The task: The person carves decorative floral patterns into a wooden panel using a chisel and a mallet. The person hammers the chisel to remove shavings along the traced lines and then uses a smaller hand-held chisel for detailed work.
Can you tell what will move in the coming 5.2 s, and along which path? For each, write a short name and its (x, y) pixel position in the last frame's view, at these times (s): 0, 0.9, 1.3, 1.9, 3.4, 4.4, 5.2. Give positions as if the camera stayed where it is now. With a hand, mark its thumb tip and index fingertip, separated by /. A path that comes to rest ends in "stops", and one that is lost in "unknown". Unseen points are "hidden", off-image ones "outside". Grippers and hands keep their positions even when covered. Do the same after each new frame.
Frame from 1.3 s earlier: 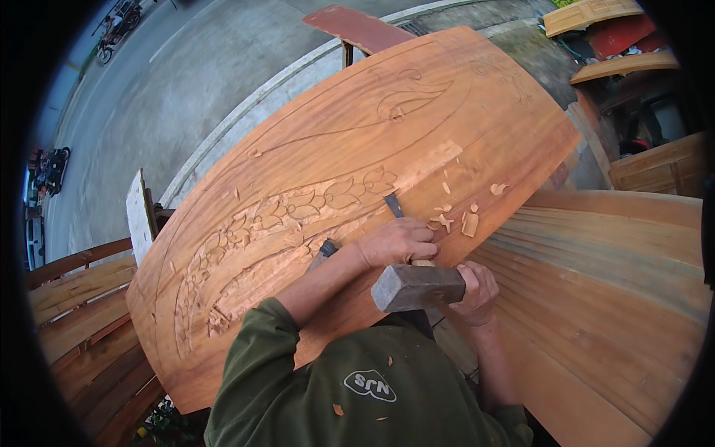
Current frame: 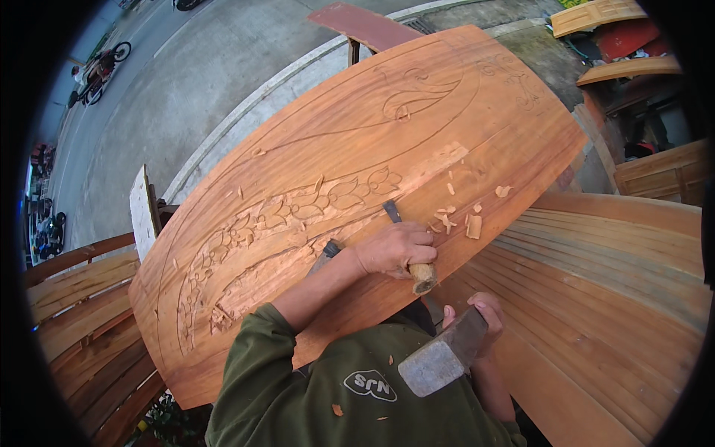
wooden-handled chisel: (408, 245) (403, 243) (397, 227) (399, 247) (392, 245) (385, 245) (381, 220)
dark block-shaped mallet: (447, 351) (420, 351) (411, 277) (457, 352) (404, 304) (392, 302) (430, 318)
left hand: (423, 274)/(427, 262) (413, 276)/(417, 260) (414, 266)/(415, 251) (418, 274)/(416, 262) (406, 278)/(413, 266) (394, 277)/(397, 265) (400, 222)/(397, 215)
right hand: (445, 307)/(476, 302) (442, 301)/(460, 292) (441, 292)/(464, 278) (442, 313)/(478, 307) (444, 289)/(449, 283) (438, 289)/(440, 284) (441, 311)/(470, 297)

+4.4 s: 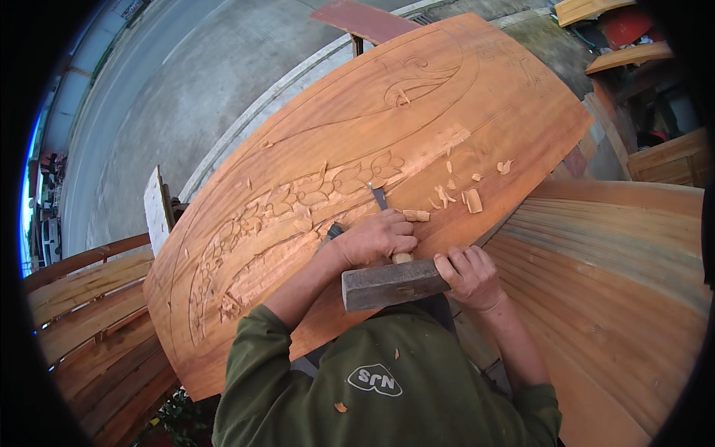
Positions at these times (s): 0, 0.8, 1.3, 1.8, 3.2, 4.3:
wooden-handled chisel: (391, 227) (383, 199) (404, 229) (396, 222) (375, 123) (380, 124)
dark block-shaped mallet: (398, 284) (437, 301) (442, 346) (401, 280) (535, 218) (443, 21)
left hand: (401, 260)/(404, 247) (403, 200)/(398, 192) (422, 258)/(424, 248) (406, 260)/(414, 247) (369, 82)/(386, 98) (402, 101)/(392, 102)
right hand: (445, 271)/(445, 264) (449, 294)/(477, 277) (449, 298)/(478, 291) (443, 274)/(448, 261) (484, 235)/(498, 219) (436, 53)/(425, 9)

